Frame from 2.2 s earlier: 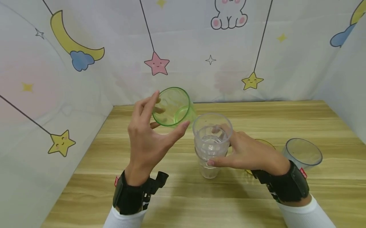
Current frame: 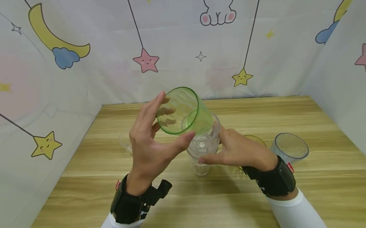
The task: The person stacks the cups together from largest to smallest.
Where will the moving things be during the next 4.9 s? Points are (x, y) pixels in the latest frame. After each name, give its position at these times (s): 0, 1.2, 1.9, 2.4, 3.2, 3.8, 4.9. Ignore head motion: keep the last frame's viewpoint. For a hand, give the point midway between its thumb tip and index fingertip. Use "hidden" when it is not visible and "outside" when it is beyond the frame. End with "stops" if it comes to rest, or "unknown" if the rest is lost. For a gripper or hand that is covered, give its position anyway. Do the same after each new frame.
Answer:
green translucent cup: (184, 113) (206, 120) stops
left hand: (175, 111) (203, 123) (204, 137) stops
right hand: (195, 141) (194, 145) (199, 147) (201, 148) (211, 140) (216, 139) (224, 135)

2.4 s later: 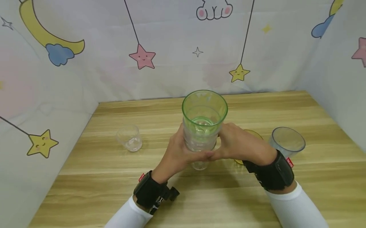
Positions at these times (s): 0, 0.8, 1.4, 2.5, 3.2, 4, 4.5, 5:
right hand: (199, 143) (208, 135) (213, 134) (221, 130) (227, 131) (233, 141) (232, 139) (231, 136)

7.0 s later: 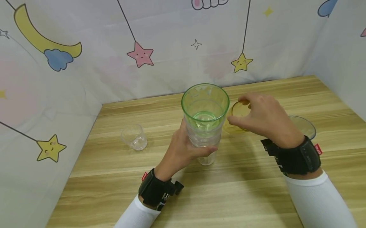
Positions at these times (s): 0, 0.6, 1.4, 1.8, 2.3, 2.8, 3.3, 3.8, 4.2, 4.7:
yellow translucent cup: (240, 118) (241, 112) (243, 107) (244, 104) (246, 99) (247, 94) (252, 86) (262, 79) (263, 80) (257, 82)
right hand: (229, 110) (231, 104) (232, 99) (235, 95) (243, 87) (251, 82) (265, 74) (283, 70) (284, 71) (278, 73)

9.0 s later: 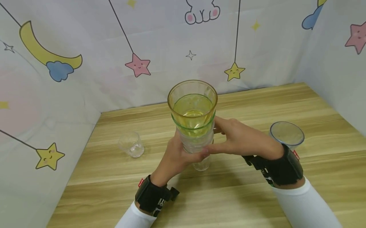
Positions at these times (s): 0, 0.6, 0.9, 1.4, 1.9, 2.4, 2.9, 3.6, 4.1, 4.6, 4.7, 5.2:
right hand: (197, 136) (199, 135) (200, 135) (204, 135) (207, 130) (209, 127) (212, 125) (221, 121) (223, 119) (229, 116) unknown

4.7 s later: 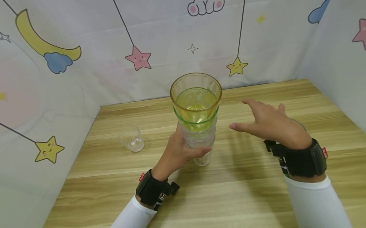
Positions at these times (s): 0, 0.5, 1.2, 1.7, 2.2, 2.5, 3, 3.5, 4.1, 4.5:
blue-gray translucent cup: (287, 134) (287, 134) (287, 134) (287, 134) (287, 134) (287, 134) (283, 136) (282, 134) (275, 128) (272, 126)

